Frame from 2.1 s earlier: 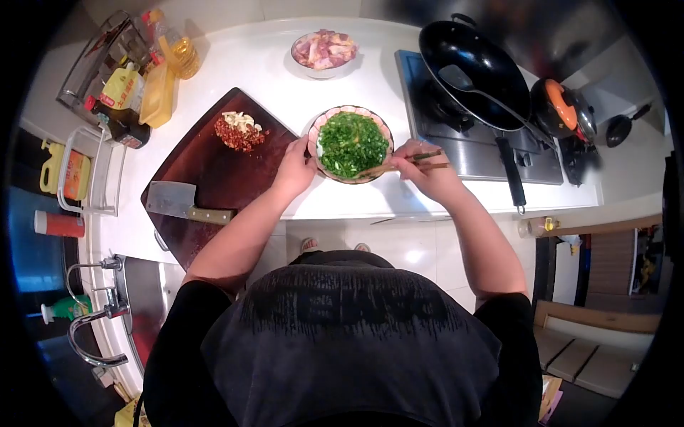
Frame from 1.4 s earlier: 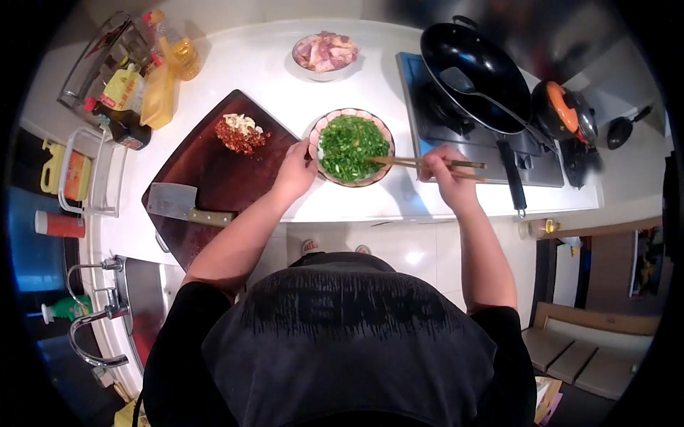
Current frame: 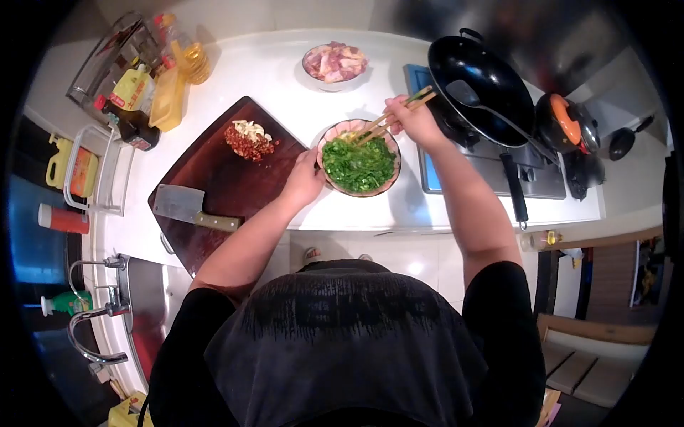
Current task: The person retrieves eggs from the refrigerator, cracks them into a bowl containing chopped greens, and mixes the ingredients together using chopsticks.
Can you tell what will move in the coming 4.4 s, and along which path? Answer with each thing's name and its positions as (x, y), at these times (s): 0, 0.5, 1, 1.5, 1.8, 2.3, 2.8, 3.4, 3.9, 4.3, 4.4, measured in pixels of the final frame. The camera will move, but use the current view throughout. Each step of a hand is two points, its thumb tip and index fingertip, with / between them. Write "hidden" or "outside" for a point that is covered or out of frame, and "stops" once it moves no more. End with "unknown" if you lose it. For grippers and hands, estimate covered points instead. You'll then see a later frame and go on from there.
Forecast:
pair of wooden chopsticks: (395, 115) (410, 136) (411, 132) (430, 130) (418, 146) (402, 145) (388, 164) (450, 140) (452, 174) (415, 167) (401, 165)
right hand: (387, 101)/(388, 112) (401, 127)/(401, 134) (416, 115)/(410, 125) (426, 117)/(424, 125) (424, 127)/(418, 138) (388, 133)/(390, 141) (380, 151)/(382, 157) (445, 126)/(444, 136) (453, 160)/(447, 167) (422, 154)/(413, 160) (410, 150)/(403, 155)

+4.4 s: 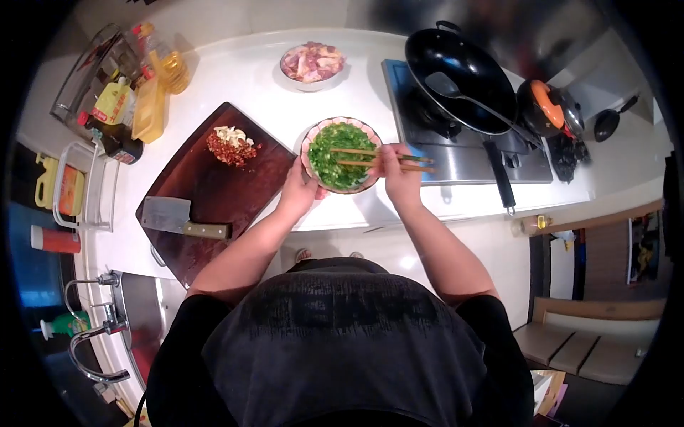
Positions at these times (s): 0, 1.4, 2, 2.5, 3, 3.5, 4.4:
pair of wooden chopsticks: (384, 159) (396, 146) (330, 85) (341, 151) (407, 152) (394, 131) (406, 133)
right hand: (391, 144)/(385, 149) (393, 130)/(392, 138) (314, 63)/(325, 70) (331, 156)/(337, 154) (418, 133)/(409, 144) (388, 121)/(386, 126) (400, 123)/(400, 129)

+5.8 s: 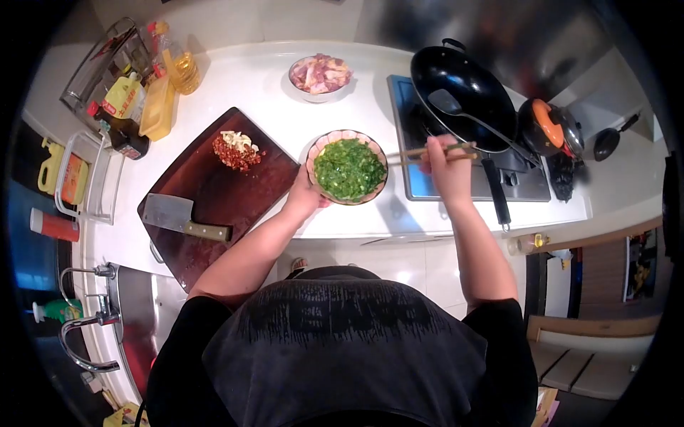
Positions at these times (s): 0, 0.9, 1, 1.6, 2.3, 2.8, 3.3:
pair of wooden chopsticks: (427, 155) (383, 132) (386, 142) (423, 143) (409, 139) (380, 172) (387, 160)
right hand: (425, 140)/(424, 150) (379, 124)/(381, 130) (380, 132)/(379, 140) (420, 130)/(418, 140) (398, 129)/(396, 137) (380, 157)/(379, 163) (386, 151)/(383, 158)

